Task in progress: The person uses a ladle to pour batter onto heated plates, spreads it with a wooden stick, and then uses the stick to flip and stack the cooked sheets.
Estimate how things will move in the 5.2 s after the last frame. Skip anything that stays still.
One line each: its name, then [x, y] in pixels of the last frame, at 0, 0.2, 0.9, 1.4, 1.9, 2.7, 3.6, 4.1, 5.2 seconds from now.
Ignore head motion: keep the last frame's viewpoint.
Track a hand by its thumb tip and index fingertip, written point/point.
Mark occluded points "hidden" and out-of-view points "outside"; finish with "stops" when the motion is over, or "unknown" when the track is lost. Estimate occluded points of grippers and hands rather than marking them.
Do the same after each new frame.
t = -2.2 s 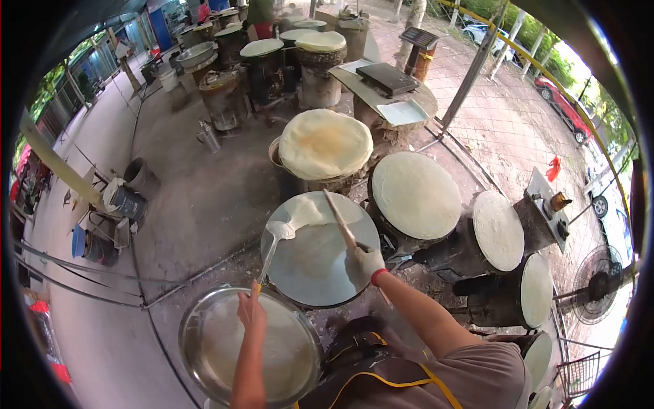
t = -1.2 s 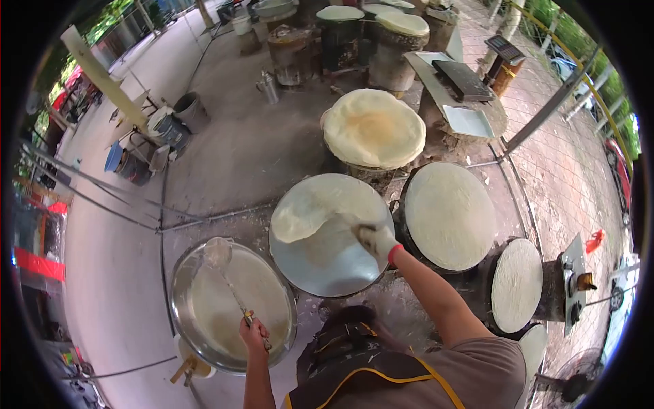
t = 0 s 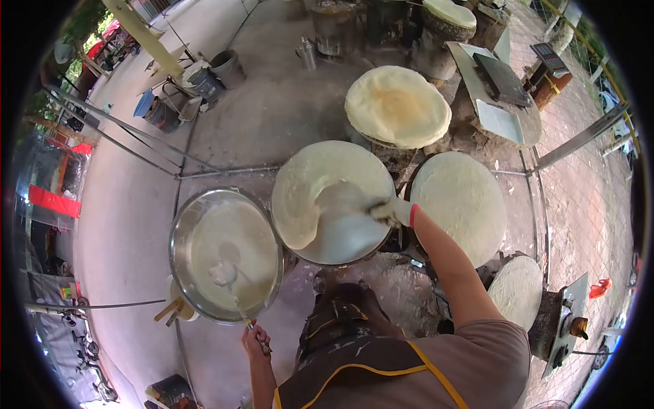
long-handled metal ladle: [238, 304] [242, 306] [212, 299] [190, 308] [199, 313] [266, 329] [247, 310] [262, 298] [298, 263]
long flat wooden stick: [366, 208] [349, 223] [302, 285] [288, 275] [315, 281] [362, 285] [369, 242] [359, 243] [350, 276]
left hand: [256, 327]/[254, 321] [259, 332]/[258, 324] [213, 330]/[216, 327] [190, 331]/[194, 330] [199, 339]/[204, 335] [268, 360]/[273, 354] [251, 341]/[253, 334] [259, 331]/[262, 325] [309, 293]/[305, 293]
right hand: [371, 215]/[369, 217] [362, 221]/[359, 222] [303, 291]/[302, 287] [282, 279]/[288, 276] [304, 287]/[308, 283] [369, 294]/[370, 289] [372, 258]/[376, 245] [366, 255]/[369, 247] [349, 285]/[349, 278]

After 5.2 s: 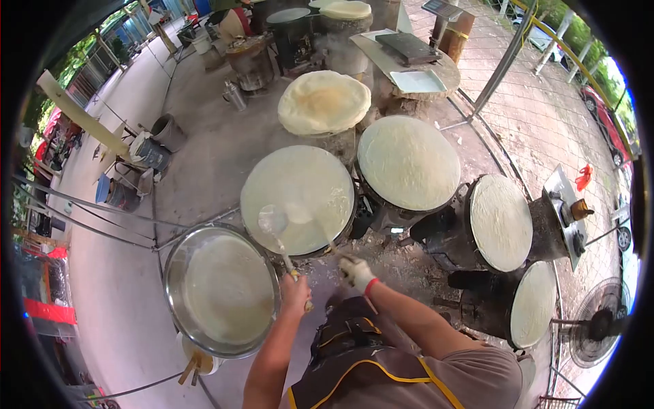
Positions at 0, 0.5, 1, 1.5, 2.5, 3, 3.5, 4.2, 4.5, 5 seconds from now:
long-handled metal ladle: [283, 253] [254, 276] [374, 333] [482, 395] outside outside outside [475, 407] outside [465, 401]
long flat wooden stick: [336, 252] [311, 263] [469, 357] outside outside outside outside hidden hidden outside
round thin sheet with a browned spot: [527, 373] [527, 373] [527, 373] [504, 392] outside outside outside outside outside outside
left hand: [304, 276]/[301, 279] [257, 299]/[255, 307] [356, 349]/[348, 357] [466, 405]/[464, 407] outside outside outside outside outside outside
right hand: [339, 260]/[337, 255] [320, 271]/[318, 260] [459, 360]/[456, 356] outside outside outside outside unknown

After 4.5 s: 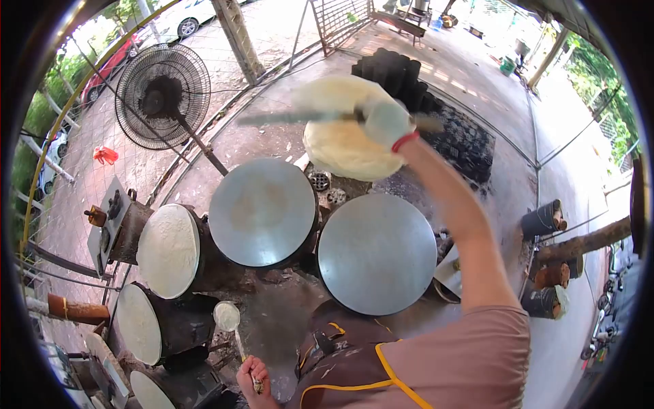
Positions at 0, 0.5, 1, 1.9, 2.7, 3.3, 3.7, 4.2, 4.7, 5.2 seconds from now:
long-handled metal ladle: [239, 345] [236, 366] outside outside outside outside [401, 329] [405, 261] [384, 233] [362, 224]
long flat wooden stick: [342, 116] [373, 163] [243, 381] outside outside [307, 405] [431, 336] [428, 294] [413, 297] [400, 263]
left hand: [247, 364]/[251, 376] [250, 379]/[252, 384] outside outside outside outside [398, 366]/[396, 368] [388, 296]/[386, 287] [354, 255]/[356, 249] [334, 250]/[335, 241]
right hand: [364, 116]/[363, 114] [376, 166]/[373, 161] [258, 382]/[246, 378] outside outside outside/[313, 402] [448, 347]/[442, 335] [422, 312]/[427, 304] [407, 303]/[410, 298] [400, 281]/[400, 275]

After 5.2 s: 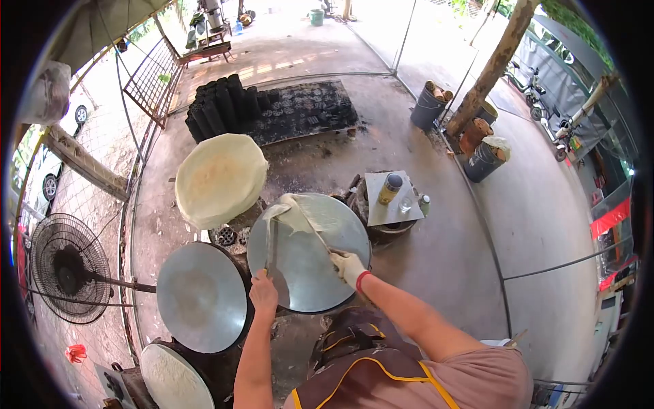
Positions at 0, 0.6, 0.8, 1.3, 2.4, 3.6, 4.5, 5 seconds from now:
long-handled metal ladle: [269, 243] [260, 288] [262, 304] [252, 302] [328, 333] [268, 402] outside [353, 385]
long flat wooden stick: [325, 244] [313, 252] [343, 239] [307, 257] [330, 259] [322, 325] [336, 333] [383, 283]
left hand: [267, 281]/[261, 274] [261, 333]/[253, 318] [269, 348]/[259, 336] [283, 328]/[282, 328] [363, 360]/[354, 360] outside outside [380, 399]/[376, 392]
right hand: [337, 257]/[334, 253] [324, 261]/[321, 261] [343, 242]/[340, 238] [324, 260]/[322, 263] [340, 251]/[338, 253] [322, 332]/[320, 328] [335, 338]/[336, 337] [389, 288]/[387, 287]

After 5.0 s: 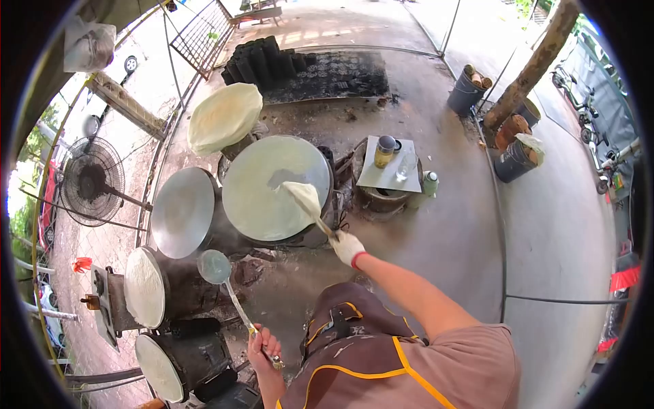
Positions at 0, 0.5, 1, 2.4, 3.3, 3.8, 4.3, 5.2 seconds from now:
long-handled metal ladle: [236, 304] [252, 289] [248, 281] [269, 212] [146, 198] [173, 195] [157, 197] [143, 230]
long flat wooden stick: [328, 231] [335, 190] [323, 212] [310, 218] [241, 203] [204, 212] [183, 203] [173, 213]
left hand: [255, 334]/[258, 326] [275, 322]/[278, 315] [265, 310]/[267, 305] [278, 235]/[279, 238] [161, 237]/[160, 234] [173, 221]/[172, 217] [157, 224]/[156, 220] [139, 261]/[138, 248]
right hand: [331, 237]/[334, 238] [340, 196]/[341, 192] [319, 214]/[318, 211] [321, 225]/[317, 223] [243, 212]/[244, 207] [203, 221]/[208, 213] [180, 209]/[187, 211] [171, 217]/[176, 215]

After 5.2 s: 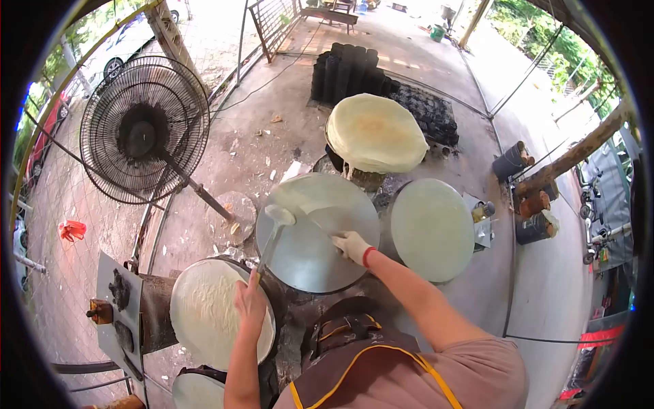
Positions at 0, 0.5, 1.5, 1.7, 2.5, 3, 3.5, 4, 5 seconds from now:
long-handled metal ladle: [269, 247] [245, 268] [272, 345] [282, 351] [290, 381] outside outside [309, 402] [348, 370]
long flat wooden stick: [333, 235] [352, 230] [330, 239] [363, 225] [389, 273] [314, 321] [323, 323] [370, 300] [389, 248]
left hand: [253, 293]/[254, 274] [269, 311]/[260, 298] [312, 361]/[299, 353] [322, 367]/[310, 360] [326, 402]/[316, 391] outside outside outside [369, 389]/[368, 381]
right hand: [335, 241]/[333, 238] [351, 228]/[345, 228] [344, 237]/[345, 241] [368, 223]/[363, 226] [391, 279]/[382, 275] [310, 325]/[311, 324] [323, 327]/[324, 325] [368, 311]/[363, 314] [395, 258]/[394, 250]

